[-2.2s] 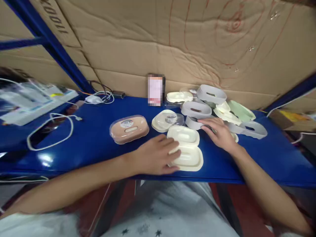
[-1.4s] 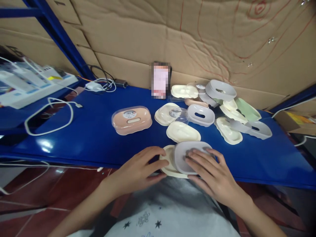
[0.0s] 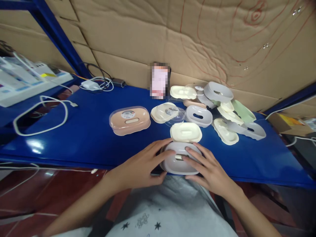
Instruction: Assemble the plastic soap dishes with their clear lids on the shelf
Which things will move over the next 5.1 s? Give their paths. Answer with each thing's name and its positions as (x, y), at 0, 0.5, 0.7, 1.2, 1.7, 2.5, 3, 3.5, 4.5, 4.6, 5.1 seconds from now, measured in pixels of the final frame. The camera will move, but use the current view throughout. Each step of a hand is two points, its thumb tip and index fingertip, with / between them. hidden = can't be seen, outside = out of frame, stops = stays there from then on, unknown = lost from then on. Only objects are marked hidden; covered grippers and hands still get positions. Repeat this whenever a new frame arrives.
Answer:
gray slotted soap dish tray: (181, 159) (176, 157) (176, 156) (174, 155) (175, 155) (140, 146) (126, 132) stops
gray slotted soap dish tray: (198, 117) (198, 117) (198, 117) (198, 117) (198, 117) (198, 117) (199, 119) (183, 147) (176, 150) (176, 150) (170, 152)
clear lid with sticker: (174, 114) (174, 114) (176, 113) (180, 155) (177, 152) (142, 144) (127, 129) stops
clear lid with sticker: hidden hidden hidden (173, 117) (173, 117) (173, 117) (173, 117) (173, 117) (177, 145) (177, 147) (170, 149)
cream soap dish base: (186, 132) (186, 132) (186, 132) (186, 132) (186, 132) (184, 131) (189, 138) (183, 148) hidden hidden hidden
left hand: (163, 171)/(176, 153) (166, 170)/(175, 152) (164, 169)/(174, 152) (165, 169)/(161, 129) (164, 170)/(170, 138) (135, 159)/(137, 136) (170, 162)/(180, 145) (173, 158)/(181, 144) (166, 160)/(171, 140) (166, 162)/(174, 139) (161, 164)/(168, 139)
right hand: (188, 179)/(183, 158) (183, 170)/(175, 150) (175, 122)/(178, 105) (193, 171)/(188, 151) (183, 170)/(179, 152) (183, 148)/(181, 132) (204, 130)/(202, 122) (191, 165)/(183, 156) (193, 157)/(183, 143) (191, 160)/(179, 147) (182, 166)/(175, 144)

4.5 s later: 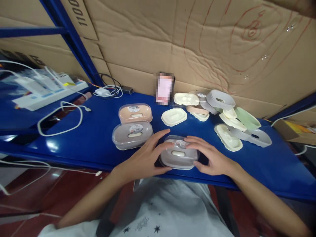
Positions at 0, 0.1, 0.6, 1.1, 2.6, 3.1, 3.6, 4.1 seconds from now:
gray slotted soap dish tray: (132, 136) (132, 136) (132, 136) (107, 124) stops
gray slotted soap dish tray: (179, 154) (179, 154) (172, 155) (142, 133) (138, 131) stops
gray slotted soap dish tray: (221, 100) (221, 100) (221, 100) (221, 100) (187, 152) (184, 153) (181, 146) (183, 150)
clear lid with sticker: (133, 132) (133, 132) (133, 132) (108, 120) stops
clear lid with sticker: (180, 149) (179, 151) (173, 153) (142, 130) (138, 128) stops
cream soap dish base: (174, 117) (174, 117) (174, 117) (178, 132) hidden hidden hidden hidden
cream soap dish base: (229, 138) (229, 138) (229, 138) (229, 138) (229, 138) (229, 138) (226, 139) (221, 139)
cream soap dish base: (233, 122) (233, 122) (233, 122) (233, 122) (231, 119) (201, 125) (190, 124) (190, 124)
left hand: (168, 164)/(174, 144) (168, 166)/(177, 143) (164, 167)/(171, 143) (137, 144)/(140, 125) (175, 161)/(178, 156) (171, 163)/(174, 158) (171, 156)/(173, 156) (176, 165)/(176, 160)
right hand: (195, 162)/(185, 147) (193, 164)/(181, 151) (185, 170)/(178, 148) (181, 136)/(175, 131) (226, 126)/(229, 115) (201, 139)/(196, 128) (222, 147)/(218, 137) (214, 148)/(211, 132)

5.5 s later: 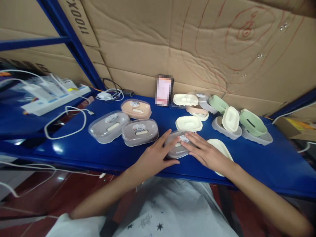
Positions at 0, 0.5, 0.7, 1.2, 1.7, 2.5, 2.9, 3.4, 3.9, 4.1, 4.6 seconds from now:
gray slotted soap dish tray: (179, 145) (172, 140) (119, 117) (121, 110) (118, 105) stops
gray slotted soap dish tray: (225, 129) (225, 129) (225, 129) (225, 129) (225, 129) (220, 125) (202, 137) (193, 144) (194, 146) (192, 146) (191, 144)
clear lid with sticker: (181, 142) (173, 136) (119, 112) (121, 106) (118, 100) stops
clear lid with sticker: (200, 97) (200, 97) (200, 97) (200, 97) (200, 97) (200, 97) (200, 97) (200, 97) (200, 97) (202, 97) (192, 139)
cream soap dish base: (221, 153) (221, 153) (221, 153) (221, 153) (221, 153) (197, 149) (196, 150) hidden hidden hidden hidden
left hand: (177, 160)/(179, 138) (165, 151)/(167, 132) (123, 130)/(114, 111) (121, 120)/(113, 103) (121, 117)/(107, 94) (183, 160)/(181, 152) (183, 159)/(195, 142) (182, 156)/(188, 145) (183, 157)/(186, 149) (182, 155)/(185, 148) (181, 152)/(194, 135)
right hand: (191, 152)/(181, 142) (198, 146)/(196, 130) (194, 150)/(188, 138) (148, 137)/(139, 127) (169, 131)/(160, 122) (220, 128)/(221, 125) (203, 147)/(198, 139) (192, 159)/(184, 148) (206, 113)/(206, 97) (201, 104)/(198, 93) (199, 150)/(197, 141)

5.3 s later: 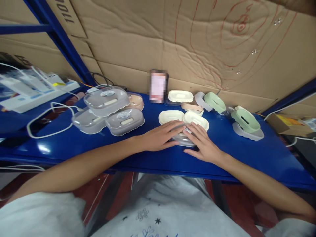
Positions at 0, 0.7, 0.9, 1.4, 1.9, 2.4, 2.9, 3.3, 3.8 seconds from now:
gray slotted soap dish tray: (185, 138) (187, 137) (184, 137) (135, 141) (128, 135) stops
clear lid with sticker: (184, 135) (186, 134) (185, 135) (134, 137) (129, 133) stops
cream soap dish base: (197, 120) (197, 120) (197, 120) (196, 121) (190, 137) (190, 137) (187, 140) stops
cream soap dish base: (180, 96) (180, 96) (180, 96) (180, 96) (180, 96) (180, 94) (212, 129) stops
left hand: (179, 145)/(188, 128) (178, 143)/(187, 128) (177, 145)/(185, 131) (127, 151)/(134, 136) (142, 143)/(151, 138) (183, 149)/(185, 143) (180, 148)/(179, 148) (178, 146)/(178, 146) (178, 146)/(178, 146)
right hand: (186, 149)/(185, 131) (189, 148)/(187, 128) (187, 149)/(185, 131) (193, 134)/(189, 123) (193, 134)/(186, 127) (181, 99)/(181, 98) (202, 125)/(200, 119) (179, 100)/(175, 96) (181, 113)/(181, 102)

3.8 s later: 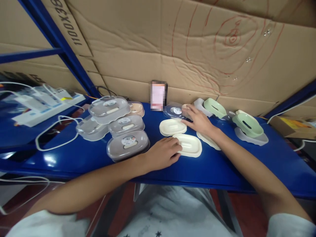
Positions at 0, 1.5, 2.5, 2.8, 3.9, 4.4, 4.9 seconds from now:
clear lid with sticker: (176, 111) (190, 142) (186, 135) (186, 135) (186, 135) (186, 135) (189, 130)
cream soap dish base: (187, 145) (190, 146) (188, 161) (185, 151) hidden hidden hidden
pink slotted soap dish tray: (187, 110) (187, 110) (190, 111) (190, 109) (189, 147) (188, 146) (183, 148)
left hand: (179, 154)/(179, 154) (182, 154)/(191, 136) (183, 174)/(185, 157) (183, 163)/(183, 149) (179, 164)/(183, 142) (180, 161)/(181, 143) (175, 160)/(180, 137)
right hand: (181, 120)/(181, 109) (197, 151)/(191, 135) (189, 111)/(188, 112) (194, 112)/(195, 112) (190, 163)/(178, 155) (189, 162)/(176, 154) (194, 139)/(190, 128)

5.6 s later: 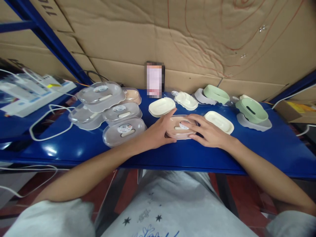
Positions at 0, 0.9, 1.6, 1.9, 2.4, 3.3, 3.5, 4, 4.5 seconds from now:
gray slotted soap dish tray: (124, 133) (112, 133) (94, 134) stops
clear lid with sticker: (124, 130) (113, 129) (94, 130) (90, 131) stops
clear lid with sticker: (181, 126) (152, 125) (141, 130) (143, 128) stops
clear lid with sticker: (173, 95) (173, 95) (173, 95) (173, 95) (172, 98) (188, 116) stops
cream soap dish base: (162, 107) (162, 107) (162, 107) (169, 112) (184, 132) (189, 142) (188, 140) hidden hidden
pink slotted soap dish tray: (181, 128) (151, 129) (140, 134) (142, 131) stops
green slotted soap dish tray: (216, 94) (216, 94) (216, 94) (216, 94) (216, 94) (216, 94) (215, 93) (186, 136) (185, 135)
left hand: (176, 141)/(177, 109) (120, 144)/(129, 131) (111, 143)/(120, 133) (138, 144)/(145, 139) (180, 144)/(190, 140) (186, 154)/(189, 152) (186, 152)/(189, 147) (184, 148)/(193, 128) (179, 147)/(185, 137)
right hand: (189, 137)/(180, 124) (161, 135)/(153, 122) (153, 133)/(142, 118) (173, 126)/(167, 119) (176, 105)/(173, 95) (216, 109)/(217, 98) (219, 99)/(217, 96) (187, 149)/(181, 143) (196, 125)/(191, 113)

